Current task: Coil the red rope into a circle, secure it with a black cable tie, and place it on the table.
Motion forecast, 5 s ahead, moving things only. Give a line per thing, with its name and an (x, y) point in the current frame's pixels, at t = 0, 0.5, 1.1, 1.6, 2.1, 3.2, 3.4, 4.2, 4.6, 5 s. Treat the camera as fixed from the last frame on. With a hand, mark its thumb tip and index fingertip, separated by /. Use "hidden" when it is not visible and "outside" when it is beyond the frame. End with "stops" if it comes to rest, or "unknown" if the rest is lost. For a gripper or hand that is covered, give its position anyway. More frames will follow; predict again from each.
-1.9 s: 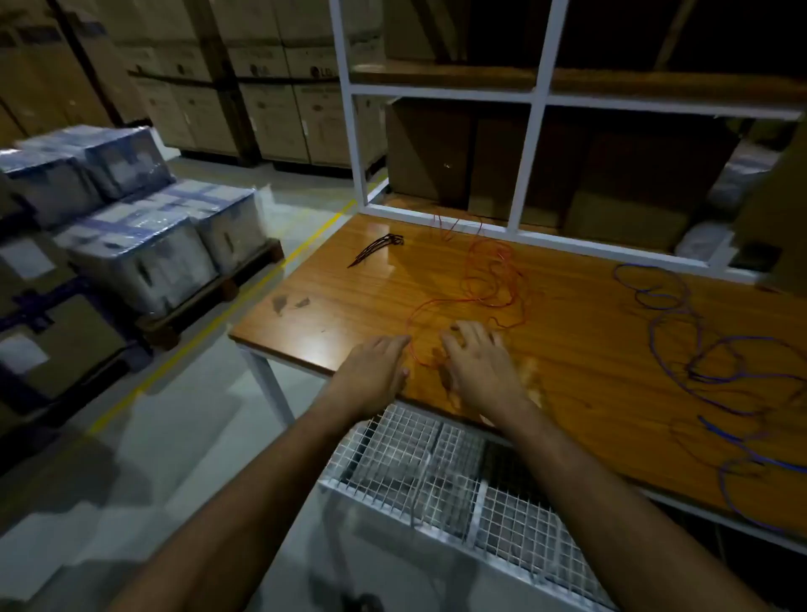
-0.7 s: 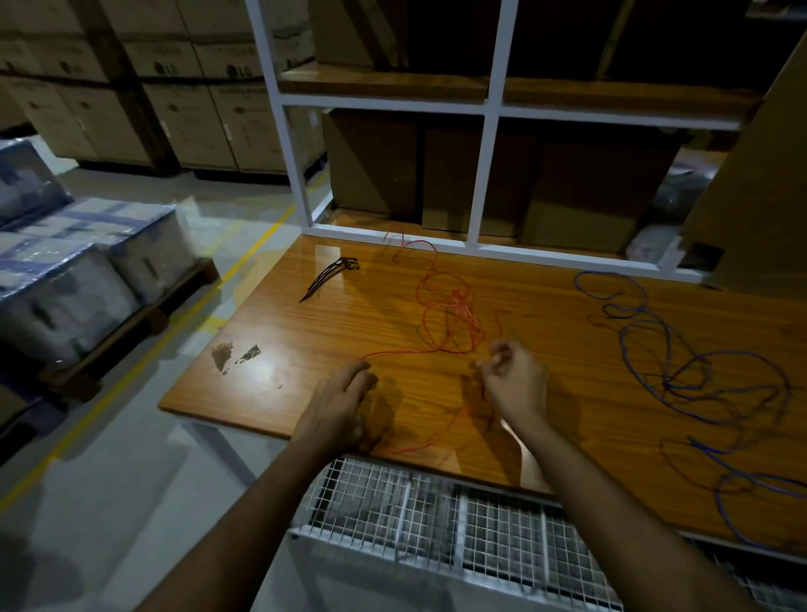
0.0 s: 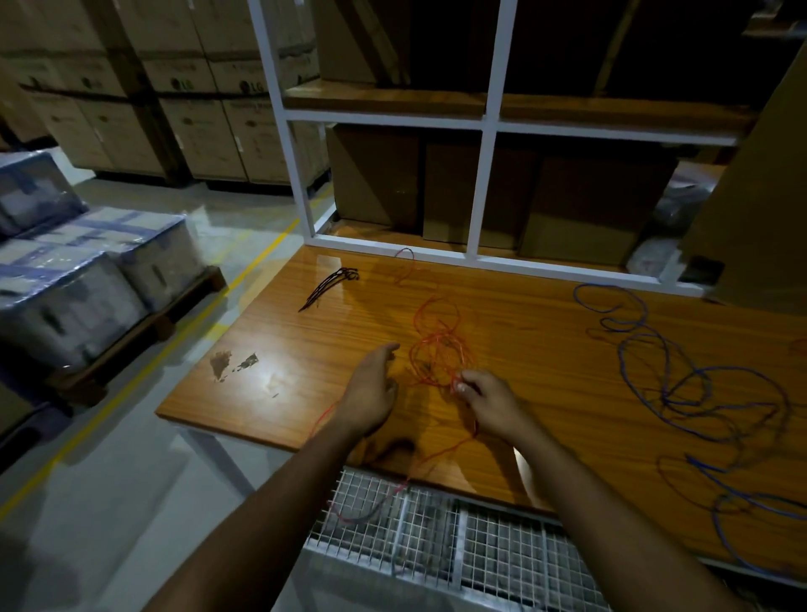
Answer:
red rope: (438, 360) (442, 359) (452, 356) (476, 353) (454, 366) (460, 374) (457, 396) (337, 443) (297, 476) (174, 410)
left hand: (390, 381)/(396, 344) (398, 365)/(397, 378) (451, 335)/(450, 339) (484, 368)/(481, 369) (425, 299)/(437, 300) (424, 305)/(441, 305) (414, 332)/(429, 329) (97, 412)/(94, 436) outside (47, 380)/(87, 390)
right hand: (458, 386)/(456, 395) (509, 341)/(513, 340) (503, 326)/(504, 322) (526, 331)/(523, 329) (555, 339)/(549, 345) (470, 306)/(462, 264) (454, 325)/(438, 313) (280, 495)/(277, 498) (302, 492)/(286, 485) (143, 540)/(34, 539)

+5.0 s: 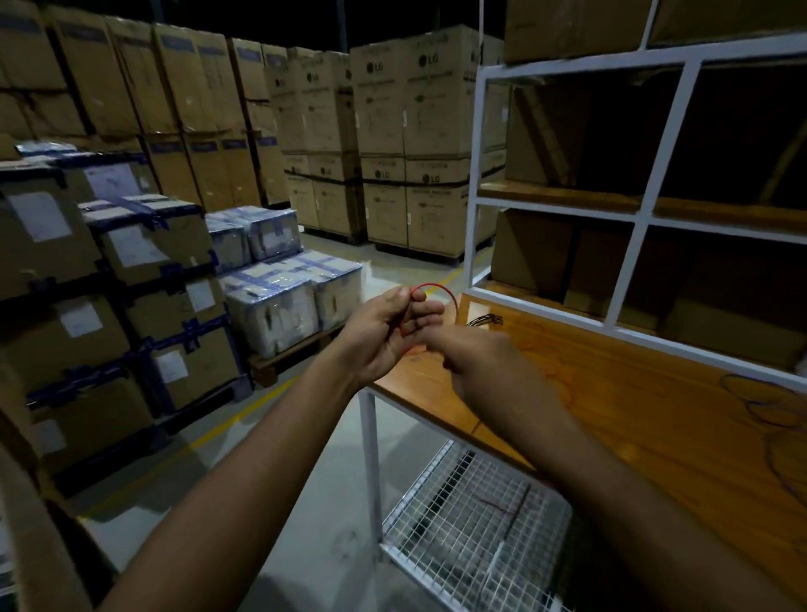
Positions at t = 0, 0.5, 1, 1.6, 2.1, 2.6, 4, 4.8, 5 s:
red rope: (451, 315) (483, 357) (458, 317) (441, 318) (446, 325) (422, 298) (417, 297) (453, 328) (447, 324)
left hand: (406, 292)/(423, 298) (416, 289)/(431, 298) (376, 256)/(383, 270) (411, 287)/(424, 299) (420, 289)/(420, 308) (382, 263)/(384, 277) (386, 260)/(394, 276) (426, 287)/(438, 305) (421, 282)/(422, 302)
right hand: (443, 353)/(411, 337) (475, 280)/(463, 305) (474, 378)/(463, 366) (450, 295)/(443, 276) (451, 270)/(454, 321) (480, 361)/(477, 358) (455, 388)/(451, 386) (446, 273)/(468, 283) (446, 273)/(470, 315)

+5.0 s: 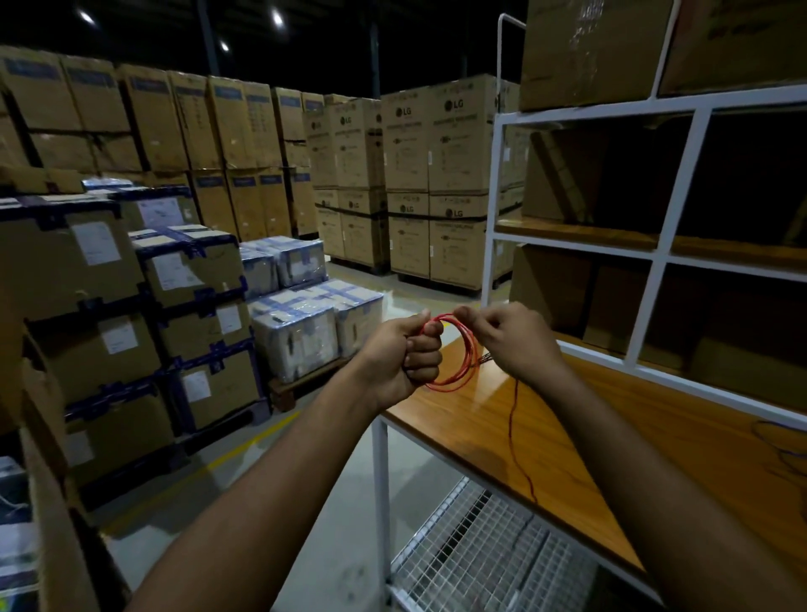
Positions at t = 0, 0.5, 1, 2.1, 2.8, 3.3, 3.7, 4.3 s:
red rope: (453, 353) (424, 311) (447, 348) (438, 339) (463, 356) (431, 327) (443, 335) (454, 357)
left hand: (429, 312)/(429, 330) (395, 278)/(405, 294) (431, 308)/(442, 327) (411, 308)/(420, 323) (444, 319)/(446, 338) (405, 294)/(408, 310) (418, 303)/(424, 320) (434, 320)/(439, 339)
right hand: (453, 304)/(476, 345) (454, 428)/(449, 427) (451, 312)/(461, 312) (450, 395)/(410, 374) (472, 307)/(485, 330) (475, 407)/(467, 419) (437, 403)/(413, 377) (470, 314)/(478, 314)

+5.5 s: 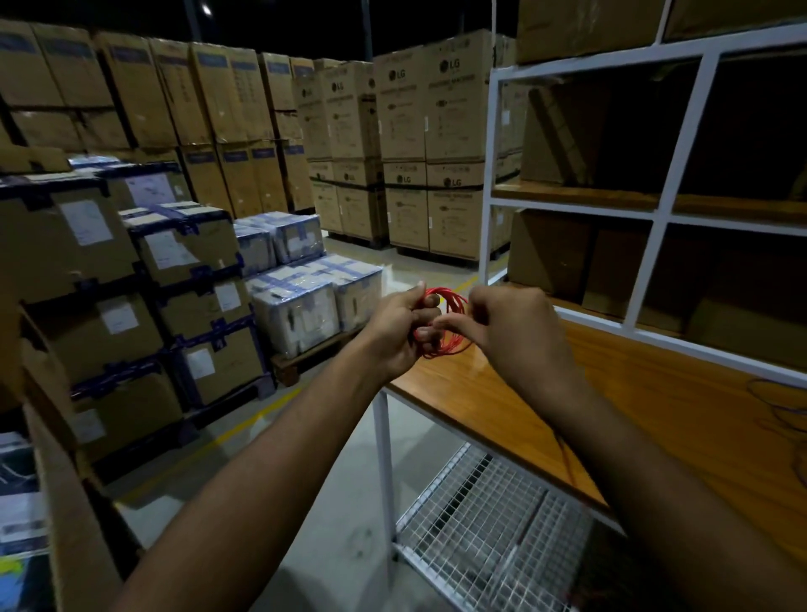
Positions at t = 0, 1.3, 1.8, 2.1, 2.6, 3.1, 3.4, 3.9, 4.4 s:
red rope: (446, 322) (431, 314) (445, 347) (439, 340) (435, 318) (433, 328) (430, 336) (426, 334) (414, 312)
left hand: (423, 285)/(431, 305) (406, 279)/(414, 296) (428, 305)/(438, 329) (421, 293)/(422, 322) (408, 285)/(413, 297) (409, 290)/(427, 314) (410, 281)/(426, 325) (417, 295)/(409, 317) (394, 277)/(392, 299)
right hand: (440, 313)/(464, 318) (445, 371)/(415, 352) (456, 318)/(444, 319) (459, 301)/(470, 320) (475, 326)/(465, 333) (448, 306)/(442, 319) (448, 304)/(450, 335) (486, 304)/(490, 335) (491, 362)/(476, 374)

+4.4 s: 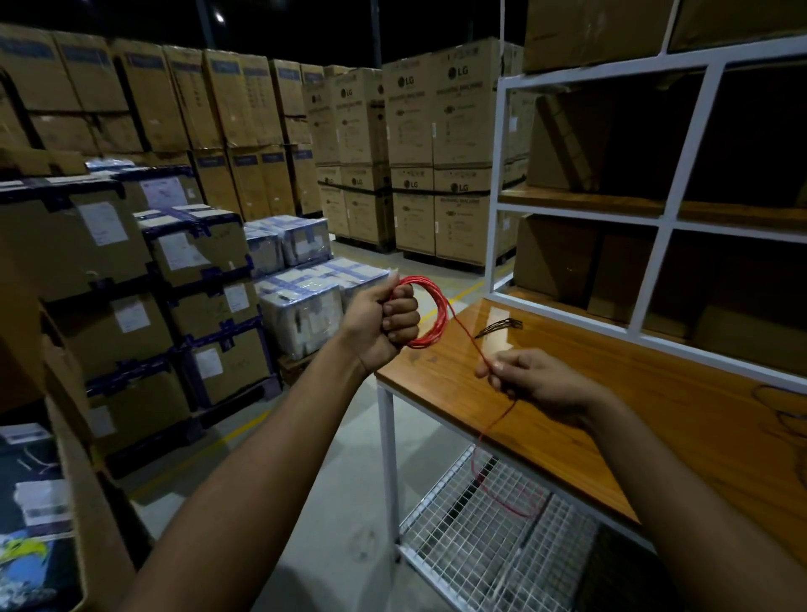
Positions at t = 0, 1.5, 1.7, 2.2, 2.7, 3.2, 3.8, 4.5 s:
red rope: (422, 312) (431, 328) (425, 320) (438, 331) (443, 353) (491, 416) (508, 442) (536, 440)
left hand: (403, 277)/(401, 298) (410, 291)/(409, 312) (396, 288)/(401, 306) (404, 301)/(415, 318) (427, 346)/(438, 366) (466, 380)/(476, 399) (473, 410)/(490, 424) (505, 401)/(520, 421)
right hand: (496, 361)/(481, 373) (483, 322)/(466, 328) (463, 350)/(462, 330) (441, 377)/(425, 361) (435, 400)/(444, 363) (500, 354)/(493, 347) (514, 405)/(507, 406) (530, 415)/(519, 416)

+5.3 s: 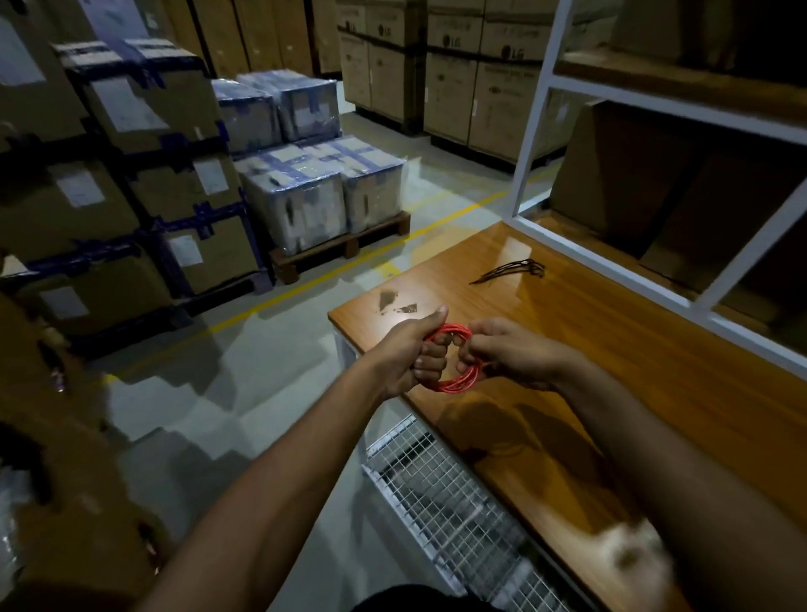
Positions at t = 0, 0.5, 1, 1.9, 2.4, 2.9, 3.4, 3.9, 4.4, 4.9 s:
red rope: (451, 357) (451, 322) (458, 324) (457, 313) (456, 312) (448, 294) (447, 302) (439, 304) (448, 317) (453, 319)
black cable tie: (508, 271) (508, 271) (508, 271) (508, 271) (508, 271) (508, 271) (514, 272) (511, 271) (515, 273) (516, 296)
left hand: (445, 309)/(439, 342) (439, 286)/(438, 310) (446, 293)/(445, 311) (444, 281)/(449, 298) (446, 284)/(448, 298) (432, 270)/(434, 282) (435, 272)/(442, 286) (424, 273)/(429, 287) (434, 289)/(433, 297) (438, 289)/(432, 299)
right hand: (461, 346)/(459, 351) (465, 295)/(460, 311) (468, 317)/(466, 322) (466, 290)/(463, 308) (465, 288)/(460, 305) (548, 270)/(556, 272) (549, 273)/(548, 277) (541, 271)/(548, 274) (542, 284)/(545, 289) (536, 303)/(536, 306)

